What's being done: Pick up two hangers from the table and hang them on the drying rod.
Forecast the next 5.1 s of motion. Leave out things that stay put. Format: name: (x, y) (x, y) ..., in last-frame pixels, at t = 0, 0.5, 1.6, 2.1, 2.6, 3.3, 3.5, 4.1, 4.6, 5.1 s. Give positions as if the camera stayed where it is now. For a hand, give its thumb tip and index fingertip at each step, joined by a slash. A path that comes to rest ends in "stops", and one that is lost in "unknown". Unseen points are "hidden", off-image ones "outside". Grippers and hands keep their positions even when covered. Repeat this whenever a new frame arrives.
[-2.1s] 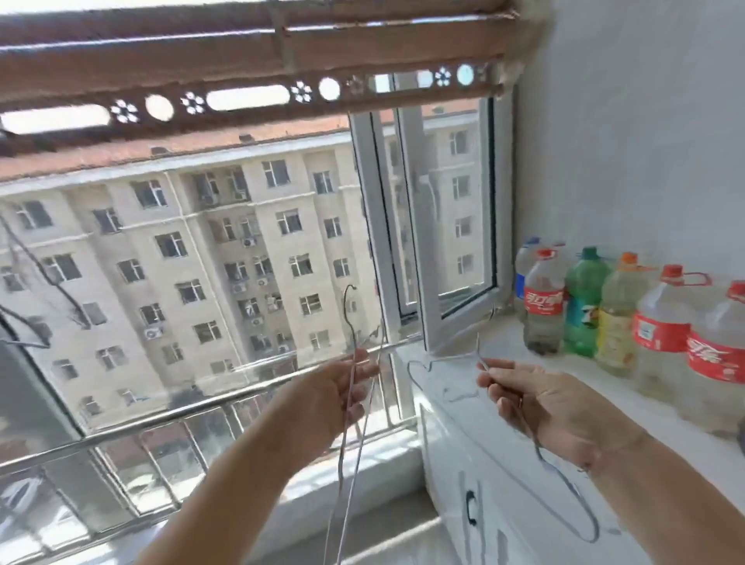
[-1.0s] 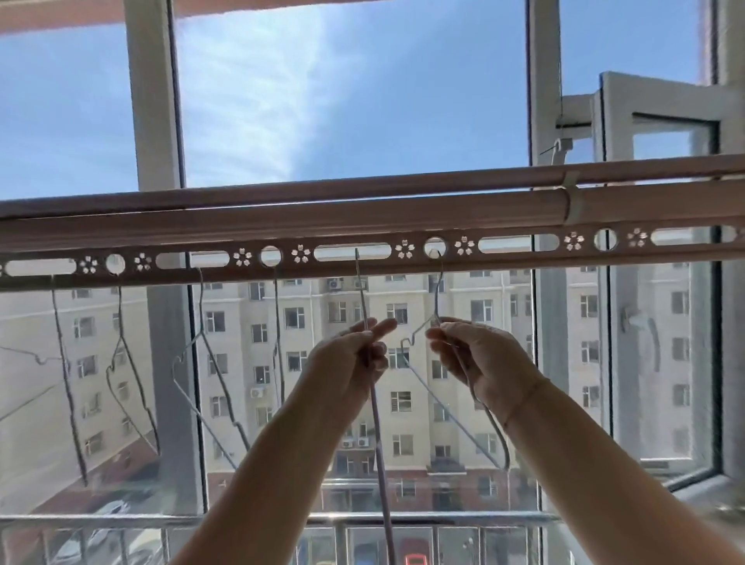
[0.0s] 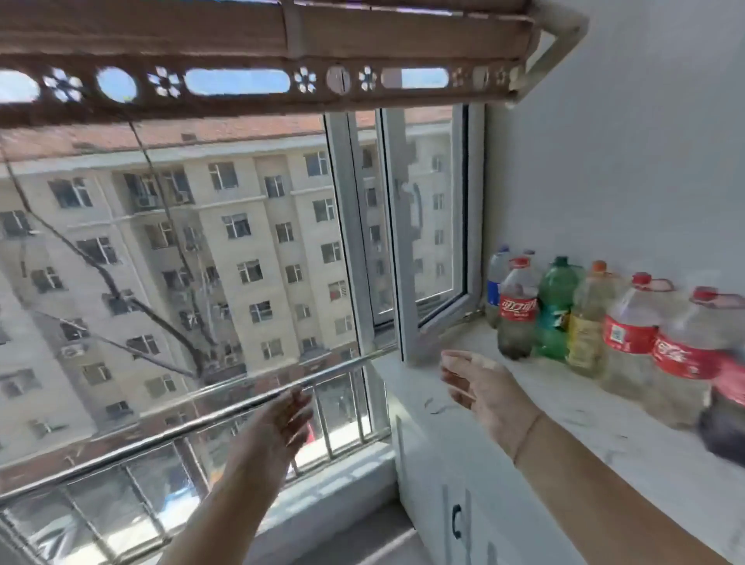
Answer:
light blue wire hanger: hidden outside outside outside outside outside outside outside (595, 421) (393, 283)
lavender wire hanger: hidden (528, 424) (528, 424) (528, 424) (534, 437) (618, 488) (631, 487) (593, 458) (438, 399) (314, 264)
left hand: (291, 396)/(306, 392) (532, 479)/(547, 480) (689, 531)/(693, 539) (554, 422)/(555, 430) (563, 420)/(553, 438) (620, 447)/(627, 474) (622, 441)/(637, 464) (594, 419)/(602, 427) (452, 356)/(463, 336) (290, 204)/(301, 187)
right hand: (441, 359)/(441, 354) (740, 548)/(740, 538) outside outside outside outside outside outside/(722, 484) (575, 366)/(529, 357) (350, 171)/(319, 172)

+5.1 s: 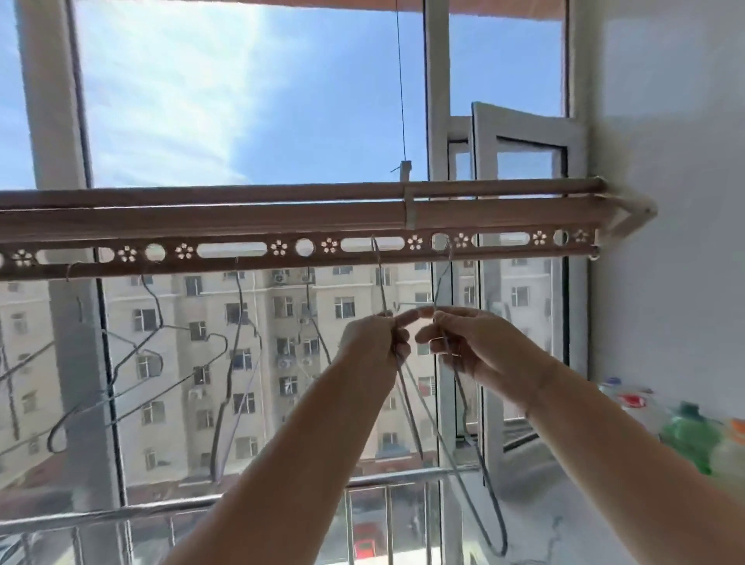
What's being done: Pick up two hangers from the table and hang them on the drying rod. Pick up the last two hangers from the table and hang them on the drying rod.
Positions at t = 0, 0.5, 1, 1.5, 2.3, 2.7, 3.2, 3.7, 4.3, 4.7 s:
light blue wire hanger: (456, 402) (452, 357) (447, 367) (434, 355) stops
lavender wire hanger: (402, 373) (390, 344) (384, 359) (375, 347) stops
pale blue-gray wire hanger: (556, 545) (556, 545) (556, 545) (556, 545) (556, 545) (556, 545) outside (549, 540) (538, 418) (510, 350)
light blue wire hanger: outside outside outside outside outside outside outside outside (595, 407) (573, 341)
left hand: (392, 329)/(401, 316) (373, 312)/(382, 301) (377, 323)/(384, 319) (366, 393)/(372, 395) outside outside outside (565, 534)/(567, 527) (569, 414)/(560, 391) (545, 339)/(531, 321)
right hand: (434, 317)/(414, 315) (439, 291)/(424, 293) (437, 305)/(424, 311) (495, 370)/(487, 378) outside outside outside outside (606, 403)/(581, 375) (579, 332)/(558, 305)

